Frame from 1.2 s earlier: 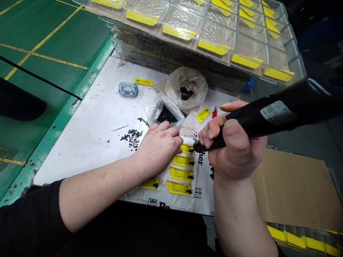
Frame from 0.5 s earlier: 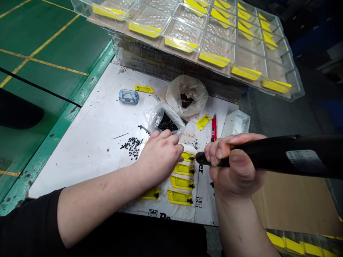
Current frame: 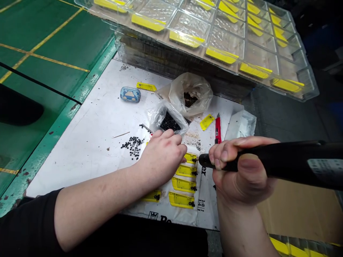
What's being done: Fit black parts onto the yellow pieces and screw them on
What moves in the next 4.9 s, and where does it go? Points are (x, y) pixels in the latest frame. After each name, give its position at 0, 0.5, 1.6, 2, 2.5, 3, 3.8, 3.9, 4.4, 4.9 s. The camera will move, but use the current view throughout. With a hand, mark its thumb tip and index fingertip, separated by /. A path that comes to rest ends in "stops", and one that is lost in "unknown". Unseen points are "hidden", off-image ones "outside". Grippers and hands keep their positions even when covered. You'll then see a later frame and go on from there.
black electric screwdriver: (284, 161) (286, 161) outside outside (287, 160) (288, 156) hidden hidden hidden hidden
left hand: (185, 158)/(177, 156) (186, 158)/(177, 156) (184, 156)/(176, 156) (185, 157)/(181, 152) (178, 138)/(172, 133) (178, 128)/(175, 118) (195, 167)/(189, 165) (195, 169)/(188, 166) (195, 169)/(193, 167) (198, 174)/(193, 171)

